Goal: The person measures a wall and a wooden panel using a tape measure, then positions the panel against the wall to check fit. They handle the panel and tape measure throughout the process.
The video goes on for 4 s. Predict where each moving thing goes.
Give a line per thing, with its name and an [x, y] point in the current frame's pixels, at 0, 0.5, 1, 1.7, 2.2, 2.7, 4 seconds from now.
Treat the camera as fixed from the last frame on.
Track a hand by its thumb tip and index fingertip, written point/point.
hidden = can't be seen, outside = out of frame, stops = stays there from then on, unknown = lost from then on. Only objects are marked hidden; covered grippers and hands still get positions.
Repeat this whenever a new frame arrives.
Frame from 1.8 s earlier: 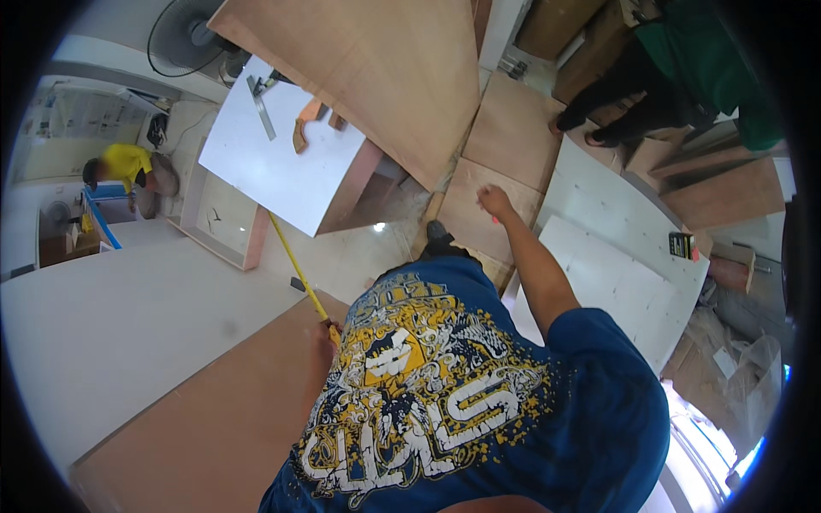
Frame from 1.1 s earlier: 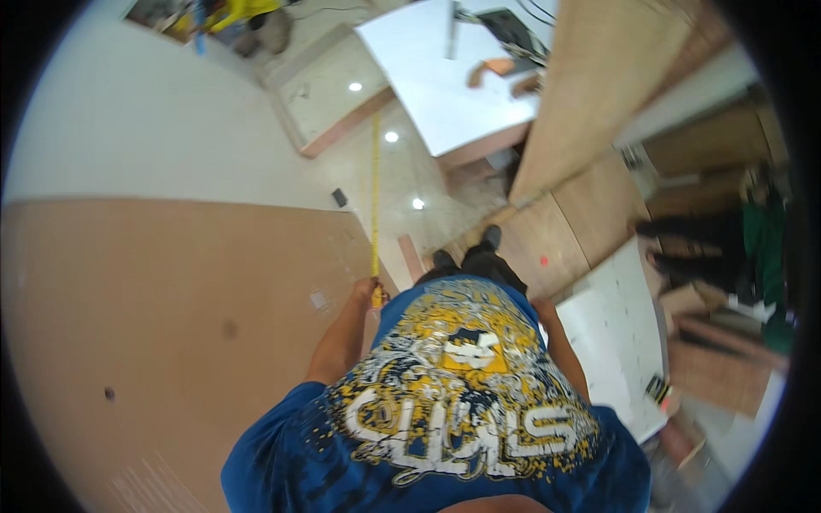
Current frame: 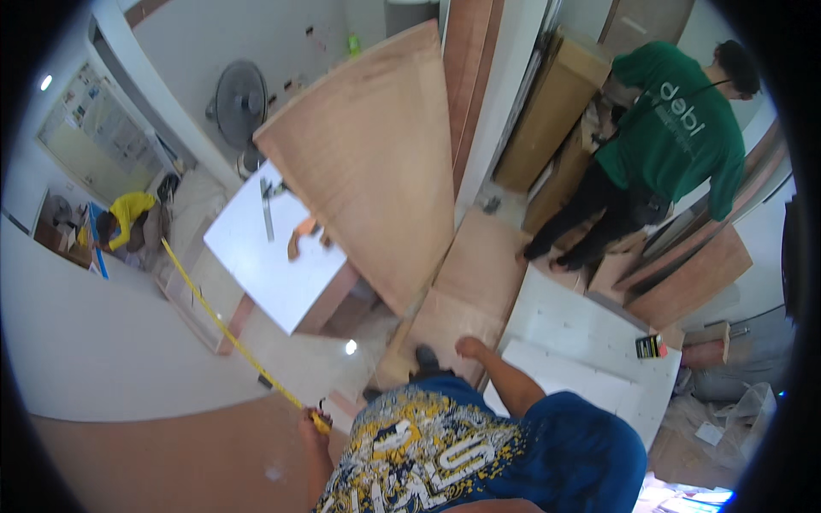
yellow tape measure: [319, 422] [338, 390] [318, 408] [305, 449] [346, 461] [374, 490] [331, 451]
left hand: [304, 407]/[315, 410] [320, 373]/[328, 374] [302, 386]/[318, 401] [303, 430]/[308, 434] [339, 445]/[345, 450] [366, 476]/[373, 480] [329, 444]/[334, 445]
right hand: [454, 348]/[457, 352] [461, 347]/[461, 353] [455, 361]/[455, 364] [452, 407]/[449, 408] [465, 384]/[467, 385] [382, 372]/[385, 371] [399, 357]/[406, 362]

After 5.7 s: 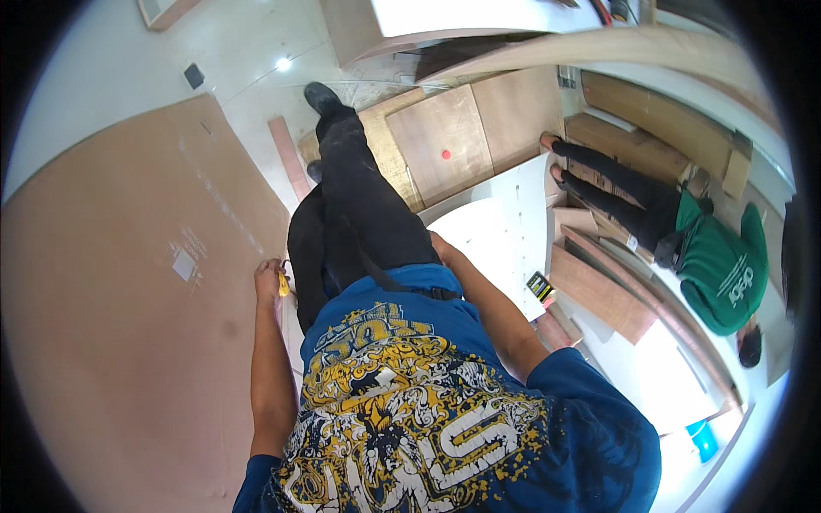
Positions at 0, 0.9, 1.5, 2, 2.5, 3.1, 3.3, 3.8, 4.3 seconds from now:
yellow tape measure: [283, 285] [308, 271] [339, 251] [340, 190] [287, 224] [288, 211] [349, 183] [284, 147] [197, 25]
left hand: [276, 258]/[281, 258] [308, 244]/[311, 248] [359, 220]/[350, 223] [370, 175]/[361, 169] [299, 204]/[307, 195] [333, 192]/[316, 196] [381, 169]/[358, 161] [311, 122]/[288, 135] [217, 16]/[221, 12]
right hand: [407, 238]/[399, 232] [717, 50]/[735, 69] [494, 261]/[494, 264] [496, 214]/[489, 214] [492, 235]/[486, 234] [466, 268]/[460, 267] [461, 246]/[456, 246] [514, 162]/[511, 154] [409, 41]/[462, 21]

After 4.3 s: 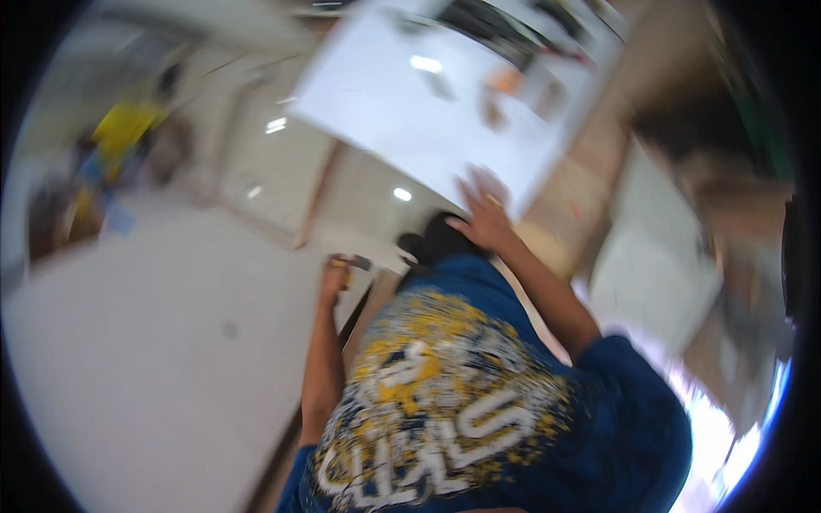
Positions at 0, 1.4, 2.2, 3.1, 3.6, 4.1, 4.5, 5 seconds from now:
yellow tape measure: [343, 272] [340, 141] [332, 107] [338, 108] [336, 107] [341, 77] [330, 55] [319, 58]
left hand: [351, 263]/[347, 255] [334, 149]/[366, 129] [344, 110]/[366, 93] [352, 112]/[368, 90] [350, 111]/[366, 90] [341, 90]/[355, 52] [332, 68]/[336, 32] [310, 91]/[310, 59]
right hand: [453, 218]/[462, 180] [330, 256]/[333, 257] [320, 262]/[325, 262] [340, 279]/[345, 279] [332, 279]/[336, 278] [329, 276]/[332, 275] [328, 276]/[329, 274] [328, 261]/[331, 259]

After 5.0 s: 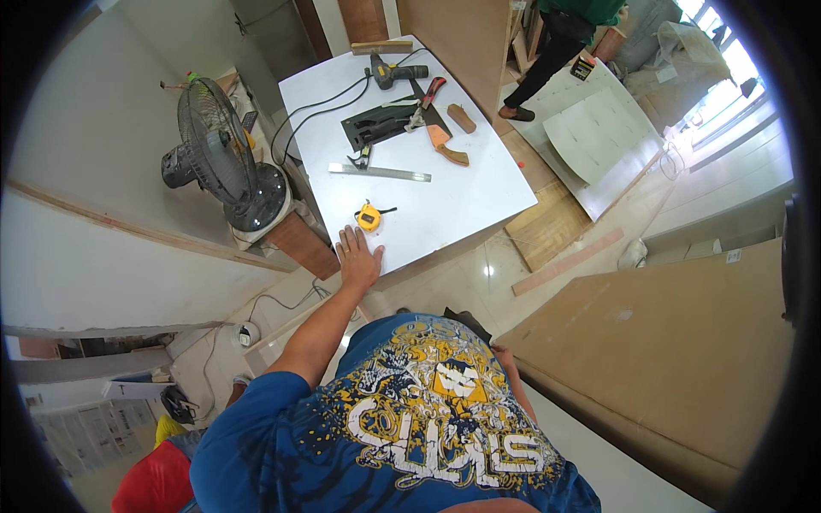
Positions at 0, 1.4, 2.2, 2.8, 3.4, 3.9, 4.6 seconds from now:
large plywood panel: [462, 45] [466, 19] [511, 24] [524, 36] [532, 38] [522, 24] [525, 27]
left hand: [380, 248]/[356, 229] [376, 244]/[353, 235] [378, 242]/[353, 234] [376, 243]/[353, 235] [377, 249]/[354, 235] [607, 34]/outside [647, 60]/[645, 36]
right hand: [489, 349]/[487, 347] outside outside outside [585, 4]/outside outside outside

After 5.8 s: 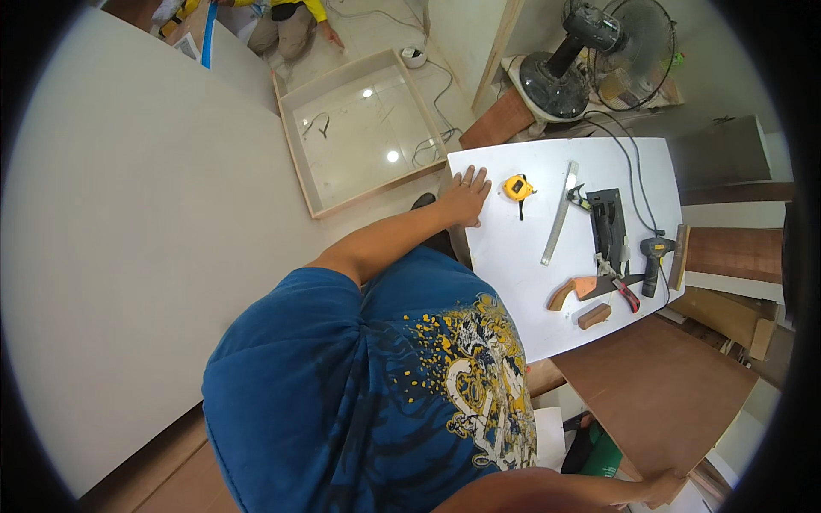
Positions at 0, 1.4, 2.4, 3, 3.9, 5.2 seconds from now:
yellow tape measure: [517, 187] [484, 221] [439, 227] [349, 250] [310, 242] [326, 237]
large plywood panel: [657, 398] [678, 353] [614, 180] stops
left hand: [477, 222]/[488, 181] [497, 215]/[503, 212] [441, 237]/[461, 222] [352, 253]/[349, 260] [294, 276]/[287, 287] [317, 249]/[316, 253]
right hand: [684, 469]/[686, 472] [714, 405]/[727, 396] [457, 229]/[461, 220] [447, 170]/[447, 175] [480, 173]/[481, 175] [489, 177]/[493, 177]

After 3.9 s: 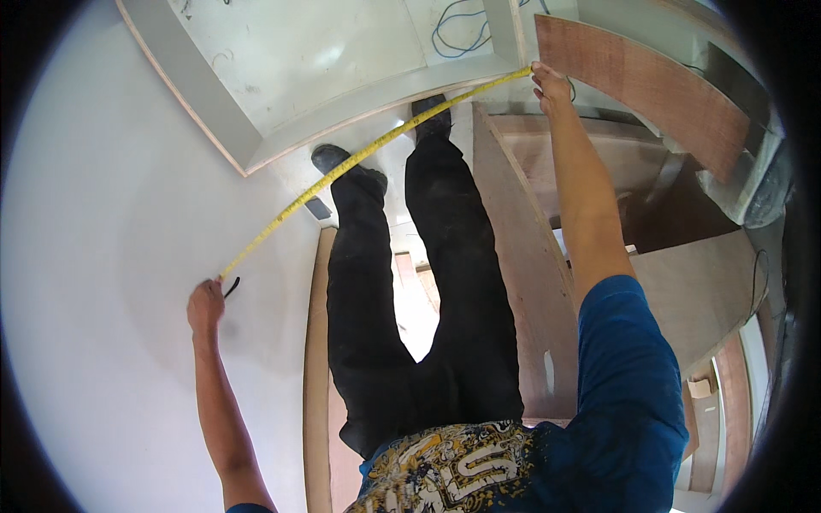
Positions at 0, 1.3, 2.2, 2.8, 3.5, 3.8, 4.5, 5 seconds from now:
yellow tape measure: [216, 282] [247, 168] [246, 166] [250, 165] [255, 159] [248, 190] [307, 368] [302, 438]
left hand: [217, 279]/[216, 290] [243, 170]/[244, 171] [244, 162]/[242, 164] [246, 160]/[244, 158] [252, 161]/[250, 160] [254, 190]/[254, 192] [317, 357]/[319, 339] [325, 396]/[317, 381]
right hand: [533, 64]/[532, 64] [544, 69]/[549, 67] [551, 66]/[555, 63] [554, 67]/[560, 66] [559, 73]/[559, 69] [577, 72]/[579, 75] [668, 193]/[673, 174] [515, 457]/[524, 445]

